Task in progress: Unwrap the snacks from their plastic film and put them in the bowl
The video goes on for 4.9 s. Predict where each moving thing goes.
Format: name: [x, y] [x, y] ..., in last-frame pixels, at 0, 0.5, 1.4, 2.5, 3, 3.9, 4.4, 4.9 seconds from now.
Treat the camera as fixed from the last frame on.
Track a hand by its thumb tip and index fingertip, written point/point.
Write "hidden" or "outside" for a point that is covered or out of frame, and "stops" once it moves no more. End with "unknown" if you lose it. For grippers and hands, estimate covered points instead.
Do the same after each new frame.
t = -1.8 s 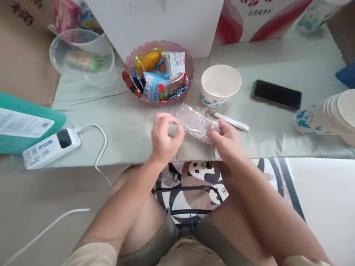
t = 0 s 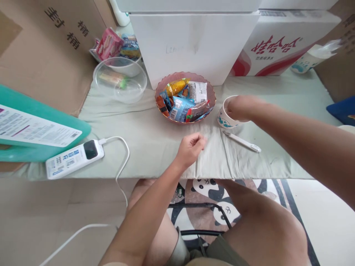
pink wafer snack packs: [109, 44] [109, 44] [107, 53] hidden [216, 153] [202, 139] [178, 138] [224, 160]
blue and yellow cracker packs: hidden hidden hidden hidden [216, 134] [207, 138] [202, 140] [195, 141]
clear plastic bowl: [120, 79] [120, 79] [120, 79] [121, 100] [126, 102] stops
left hand: [207, 137]/[201, 148] [150, 120]/[153, 136] [94, 118]/[111, 107] [88, 114]/[104, 101] [120, 122]/[113, 114] [202, 145]/[201, 138] [176, 138]/[181, 133] unknown
right hand: [230, 115]/[234, 114] [139, 88]/[135, 91] [101, 56]/[120, 48] unknown

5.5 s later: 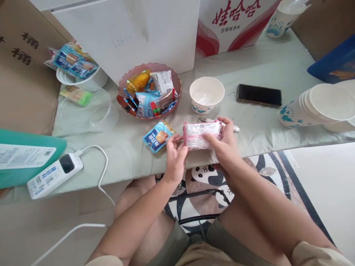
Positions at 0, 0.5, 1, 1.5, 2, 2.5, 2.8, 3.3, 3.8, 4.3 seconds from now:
pink wafer snack packs: [202, 135] [182, 140] [194, 135] [193, 131] [193, 131] [193, 135] [191, 137] [193, 134] [194, 132] [194, 131]
clear plastic film: hidden hidden hidden hidden hidden hidden [192, 138] [193, 134] [195, 135] [188, 146]
white utility knife: [229, 126] [217, 128] [211, 133] [211, 136] [224, 142] [229, 126] [235, 130] stops
left hand: [187, 145]/[178, 135] [181, 143]/[167, 130] [192, 141]/[184, 128] [196, 139]/[183, 125] [197, 137]/[182, 127] [189, 138]/[178, 133] [186, 139]/[181, 129] [160, 131]/[158, 127] [177, 143]/[179, 144] [170, 148]/[168, 152]
right hand: [202, 135]/[215, 121] [216, 130]/[217, 126] [210, 139]/[209, 137] [213, 138]/[206, 136] [228, 143]/[221, 144] [233, 128]/[230, 125] [205, 143]/[200, 132] [232, 130]/[227, 130] [215, 144]/[210, 145] [212, 137]/[212, 134]

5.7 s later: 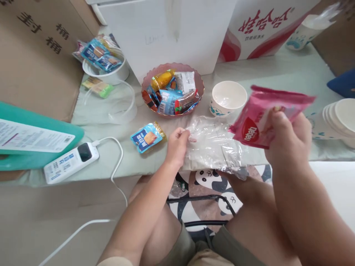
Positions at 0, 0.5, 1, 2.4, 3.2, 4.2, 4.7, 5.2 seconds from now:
pink wafer snack packs: [269, 116] [186, 77] [169, 75] stops
left hand: [190, 130]/[185, 137] [189, 134]/[184, 140] [190, 133]/[185, 140] [191, 144]/[189, 132] [183, 156]/[187, 156] [193, 144]/[182, 129] [186, 138]/[187, 134] [216, 155]/[217, 141]
right hand: [265, 111]/[262, 115] [181, 69]/[185, 67] unknown

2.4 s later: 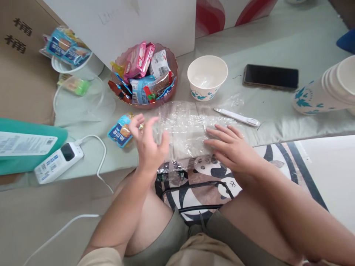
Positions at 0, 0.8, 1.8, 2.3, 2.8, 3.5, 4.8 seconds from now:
clear plastic film: [191, 131] [185, 136] [196, 130] [195, 130] [195, 129] [194, 148] [193, 141]
left hand: [168, 135]/[163, 122] [157, 149]/[162, 148] [164, 136]/[156, 120] [164, 130]/[166, 125] [197, 144]/[199, 129] [192, 158]/[206, 151] [176, 133]/[180, 132]
right hand: [215, 149]/[203, 144] [225, 181]/[212, 148] [235, 109]/[230, 118] [232, 114]/[237, 102] [200, 139]/[196, 122] [232, 127]/[223, 121] [214, 121]/[212, 110]

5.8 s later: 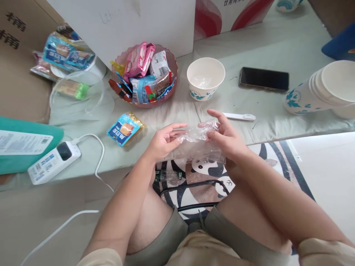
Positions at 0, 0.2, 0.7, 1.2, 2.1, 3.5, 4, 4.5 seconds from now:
clear plastic film: [195, 143] [192, 143] [193, 142] [191, 136] [197, 126] hidden [204, 82] [204, 82]
blue and yellow cracker packs: [125, 129] [125, 129] [125, 129] [125, 129] [125, 129] [125, 129] [117, 137] [206, 122]
left hand: [184, 139]/[187, 127] [173, 125]/[177, 124] [178, 129]/[178, 123] [184, 132]/[180, 132] [175, 131]/[174, 126] [178, 124]/[179, 133] unknown
right hand: [205, 133]/[206, 112] [204, 133]/[205, 112] [204, 127]/[205, 117] [198, 134]/[200, 136] [204, 135]/[211, 136] [193, 78]/[201, 78] [123, 131]/[114, 131] [179, 123]/[179, 118]

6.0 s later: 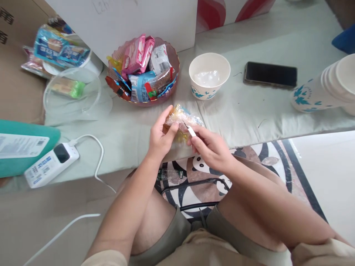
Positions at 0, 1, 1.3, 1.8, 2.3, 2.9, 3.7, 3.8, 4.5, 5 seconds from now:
blue and yellow cracker packs: [184, 123] [176, 120] [194, 131] [194, 133] [194, 133] [192, 128] [188, 131] [188, 131] [188, 131] [186, 134]
clear plastic film: [185, 121] [177, 118] [194, 128] [193, 130] [192, 128] [191, 126] [178, 133] [178, 133] [181, 137] [177, 144]
white utility knife: [191, 132] [208, 132] [217, 117] [232, 117] stops
left hand: [180, 123]/[173, 108] [167, 117]/[159, 113] [187, 131]/[181, 122] [184, 130]/[184, 132] [170, 122]/[169, 128] [160, 123]/[155, 115] [143, 116]/[143, 122] [144, 115]/[143, 121] [165, 136]/[153, 114] [164, 140]/[164, 136]
right hand: [189, 138]/[186, 136] [205, 135]/[205, 134] [217, 119]/[217, 114] [201, 133]/[193, 115] [219, 124]/[214, 125] [242, 117]/[237, 109] [216, 147]/[211, 148] [213, 150]/[207, 151] [204, 140]/[203, 132] [192, 146]/[185, 125]

